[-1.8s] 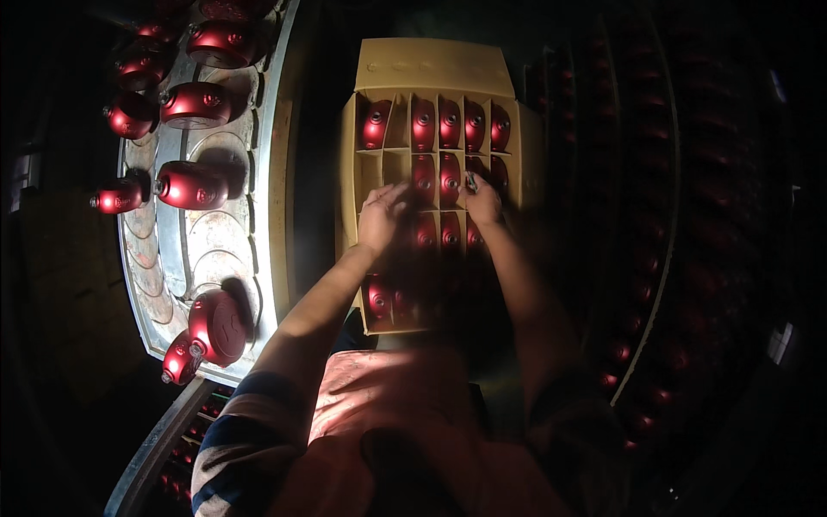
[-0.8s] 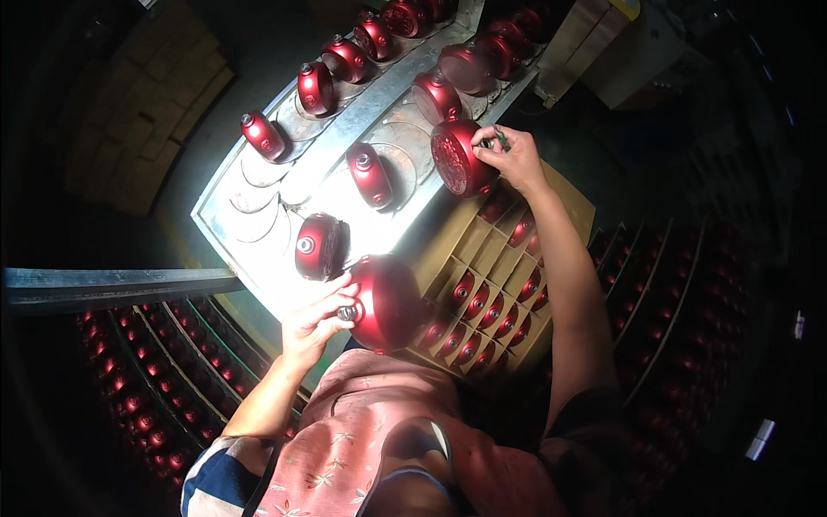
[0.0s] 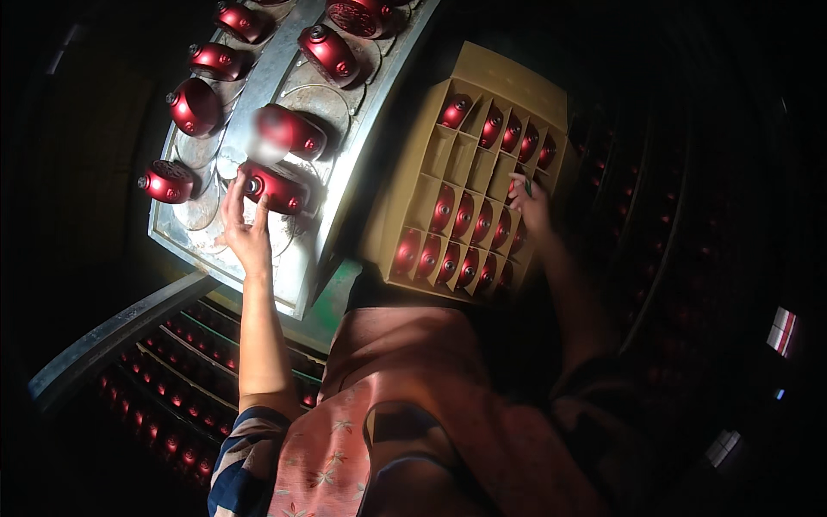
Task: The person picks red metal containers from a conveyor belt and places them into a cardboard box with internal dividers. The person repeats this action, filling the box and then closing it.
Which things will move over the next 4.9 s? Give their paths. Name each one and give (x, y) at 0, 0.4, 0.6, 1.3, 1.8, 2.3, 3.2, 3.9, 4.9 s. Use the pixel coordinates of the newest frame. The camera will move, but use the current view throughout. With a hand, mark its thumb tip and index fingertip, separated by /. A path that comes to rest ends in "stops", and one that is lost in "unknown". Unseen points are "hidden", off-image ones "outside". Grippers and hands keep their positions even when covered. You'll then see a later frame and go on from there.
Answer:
small green cutter: (527, 187) (516, 167) (488, 123) (494, 120) (542, 100) (329, 24) (543, 180) hidden (377, 16)
round red bottle: (274, 189) (280, 130) (280, 130) (280, 130) (280, 130) (280, 130) hidden hidden hidden
round red bottle: (454, 111) (454, 111) (451, 100) (421, 161) (290, 153) (316, 107) (320, 36) (320, 36) hidden
round red bottle: (491, 127) (491, 127) (489, 120) (493, 126) (486, 97) (334, 46) outside outside hidden
round red bottle: (510, 134) (510, 134) (510, 134) (510, 134) (510, 134) (510, 134) (510, 134) (526, 130) (147, 225)
round red bottle: (517, 178) (517, 178) (517, 178) (517, 178) (517, 178) (517, 178) (517, 178) (522, 186) (365, 38)
left hand: (263, 198)/(245, 177) (418, 132)/(425, 113) (440, 109)/(446, 93) (403, 196)/(395, 174) (278, 165)/(261, 149) (303, 95)/(288, 88) (425, 170)/(431, 158) (516, 136)/(522, 125) (114, 275)/(96, 259)
right hand: (515, 179)/(506, 173) (503, 166)/(508, 155) (484, 125)/(494, 116) (487, 124)/(496, 120) (506, 103)/(509, 97) (322, 42)/(325, 34) (534, 173)/(530, 167) (513, 194)/(518, 188) (368, 25)/(372, 12)

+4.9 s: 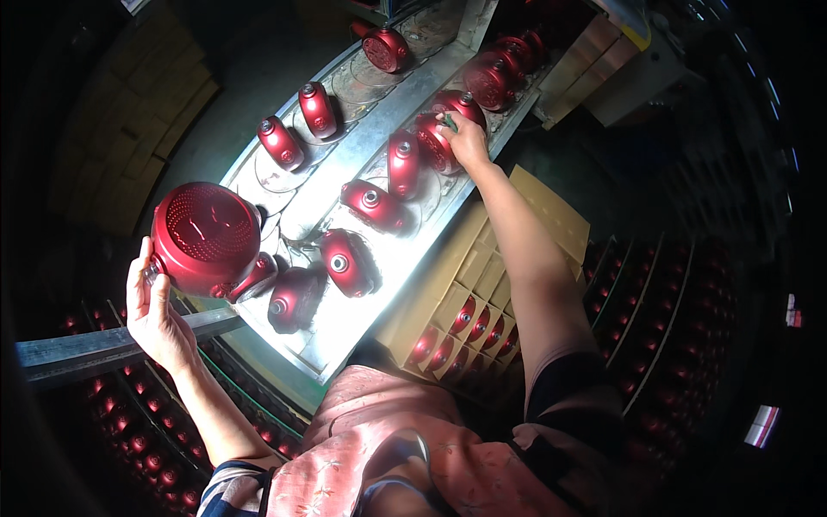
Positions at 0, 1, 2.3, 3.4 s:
small green cutter: (448, 121) (537, 189) (608, 332) (330, 64)
round red bottle: (437, 142) (414, 131) hidden hidden
round red bottle: hidden hidden (481, 185) (289, 125)
round red bottle: hidden hidden (574, 316) (324, 92)
left hand: (159, 268)/(143, 242) (314, 65)/(307, 48) (414, 173)/(412, 139) (277, 109)/(270, 99)
right hand: (440, 128)/(445, 116) (521, 189)/(517, 182) (593, 320)/(597, 316) (320, 71)/(325, 56)

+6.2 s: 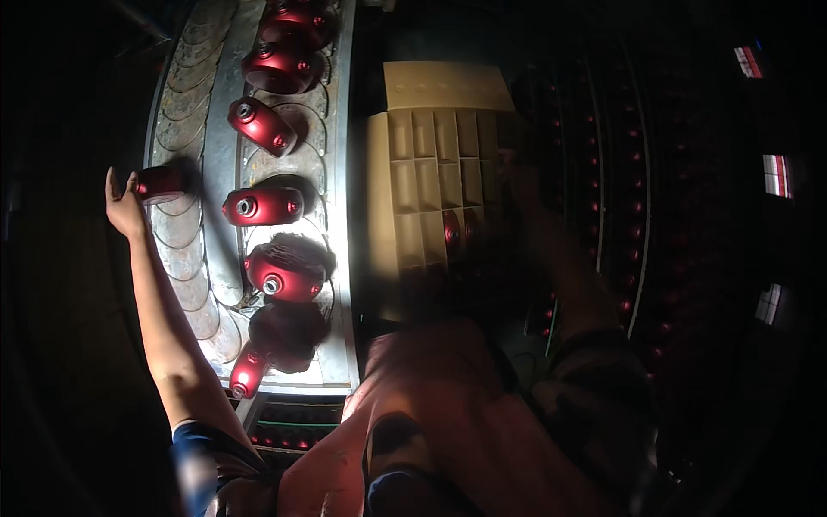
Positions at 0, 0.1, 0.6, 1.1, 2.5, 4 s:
round red bottle: (451, 230) (451, 230) (428, 233) (466, 262) (278, 158) hidden
round red bottle: hidden (511, 235) (493, 235) (546, 221) (292, 102) hidden
round red bottle: hidden (478, 231) (478, 231) (478, 231) (478, 231) (295, 172)
round red bottle: hidden (498, 235) (498, 235) (498, 235) hidden (319, 103)
left hand: (155, 161)/(145, 155) (189, 165)/(185, 145) (435, 263)/(439, 245) (433, 295)/(431, 280) (436, 282)/(438, 267) (281, 190)/(266, 179)
right hand: (506, 159)/(498, 155) (514, 229)/(509, 225) (489, 242)/(493, 236) (569, 231)/(575, 223) (518, 224)/(517, 217) (323, 100)/(325, 90)

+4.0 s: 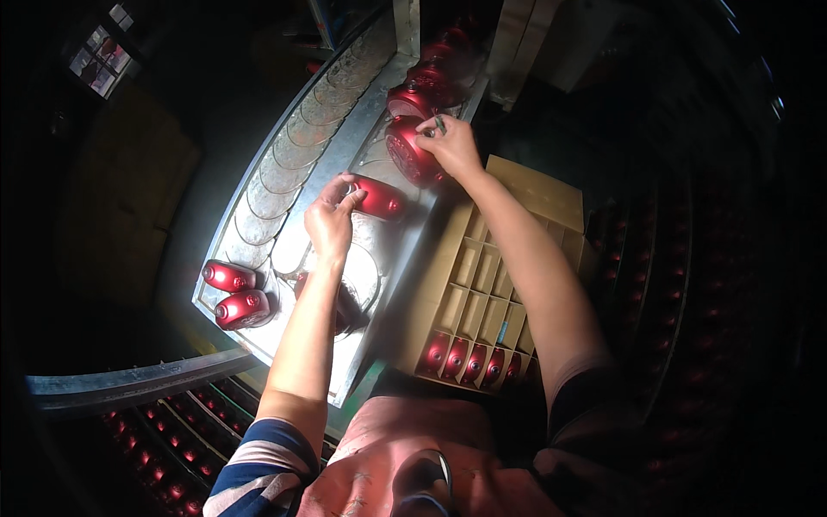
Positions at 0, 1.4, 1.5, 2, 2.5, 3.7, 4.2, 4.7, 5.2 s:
small green cutter: (439, 125) hidden hidden (501, 262) (406, 143) hidden (536, 364) (531, 311) (521, 255)
round red bottle: (372, 196) (352, 92) hidden hidden hidden hidden hidden hidden hidden
round red bottle: (413, 149) (382, 62) hidden hidden hidden hidden hidden hidden hidden
round red bottle: (435, 353) (397, 351) (410, 353) (402, 358) (320, 352) hidden hidden hidden hidden
round red bottle: (494, 367) (478, 359) (486, 356) (485, 283) (401, 183) hidden hidden hidden hidden
round red bottle: (455, 359) (455, 359) (455, 359) (455, 359) (455, 359) (431, 341) (459, 365) (345, 244) (402, 200)
round red bottle: (513, 370) (513, 370) (513, 370) (513, 370) (513, 370) (488, 353) (522, 369) (385, 189) (417, 166)
left hand: (360, 197)/(352, 183) (395, 358)/(404, 349) (407, 361)/(416, 352) (384, 387)/(381, 374) (302, 378)/(290, 359) (405, 361)/(417, 351) (426, 364)/(432, 357) (331, 246)/(323, 228) (366, 247)/(365, 231)
right hand: (420, 143)/(424, 136) (462, 371)/(464, 366) (468, 370)/(473, 368) (479, 268)/(479, 259) (399, 154)/(398, 146) (479, 361)/(475, 357) (518, 361)/(521, 358) (382, 180)/(380, 174) (509, 256)/(503, 247)

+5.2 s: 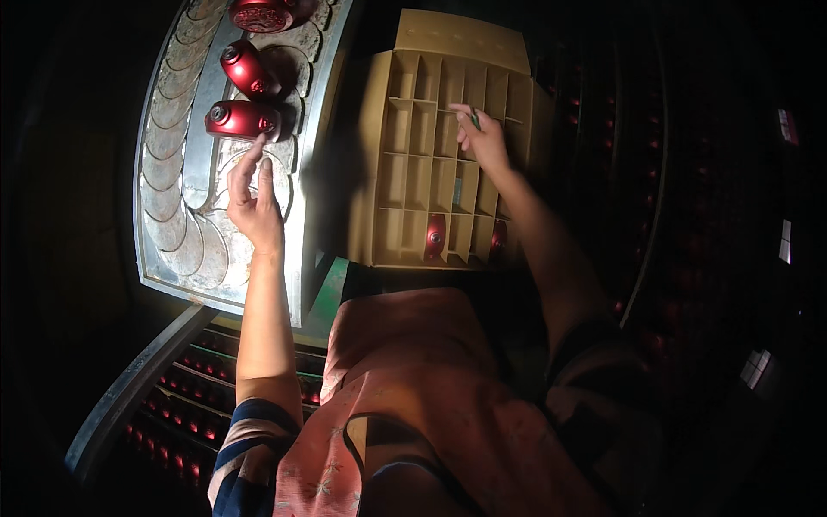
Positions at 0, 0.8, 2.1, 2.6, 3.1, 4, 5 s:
cardboard box with dividers: (448, 155) (448, 155) (446, 154) (458, 164) (472, 71) (89, 233) hidden
small green cutter: (474, 119) hidden hidden hidden hidden (511, 243) (438, 95)
round red bottle: (434, 237) (441, 238) (260, 111) hidden hidden hidden hidden
round red bottle: (498, 240) (505, 246) (271, 61) hidden hidden hidden hidden
left hand: (282, 163)/(275, 146) (443, 258)/(448, 247) (381, 247)/(363, 229) (384, 257)/(385, 240) (361, 302)/(346, 274) (151, 138)/(152, 129) (378, 307)/(374, 301)
right hand: (460, 123)/(451, 114) (501, 252)/(503, 248) (507, 228)/(519, 219) (522, 260)/(521, 248) (575, 267)/(583, 238) (492, 215)/(491, 218) (437, 95)/(437, 104)

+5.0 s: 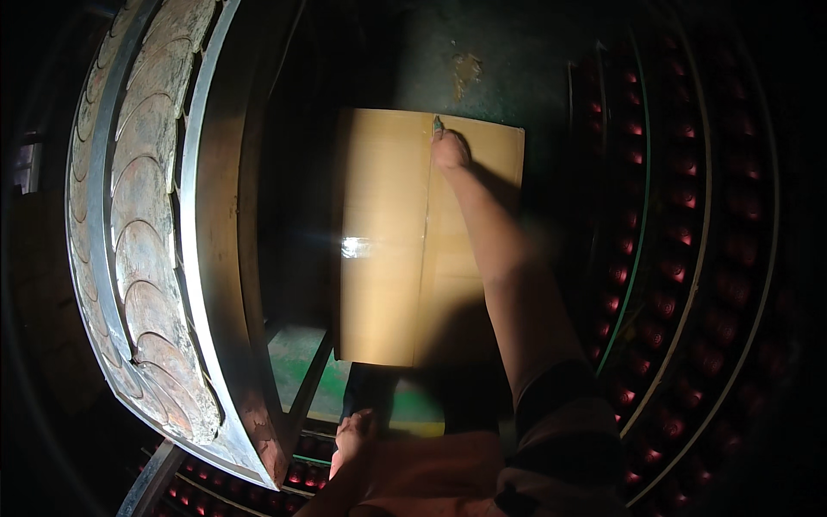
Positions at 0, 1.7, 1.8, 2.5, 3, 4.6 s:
taped cardboard box of bottles: (426, 237) (436, 245) (434, 244) (430, 213) (446, 221) (446, 221)
small green cutter: (438, 127) (496, 252) (508, 246) (517, 118) (423, 214) (437, 253)
round red bottle: hidden hidden (367, 269) (367, 269) (387, 225) (104, 170)
round red bottle: hidden hidden (396, 271) (396, 271) (421, 220) (128, 66)
left hand: (373, 421)/(368, 414) (392, 307)/(375, 297) (360, 299)/(333, 291) (368, 230)/(366, 206) (386, 254)/(382, 238) (435, 340)/(442, 332)
right hand: (435, 127)/(437, 140) (492, 257)/(496, 249) (496, 248)/(498, 240) (491, 128)/(497, 119) (422, 226)/(425, 213) (428, 251)/(429, 241)

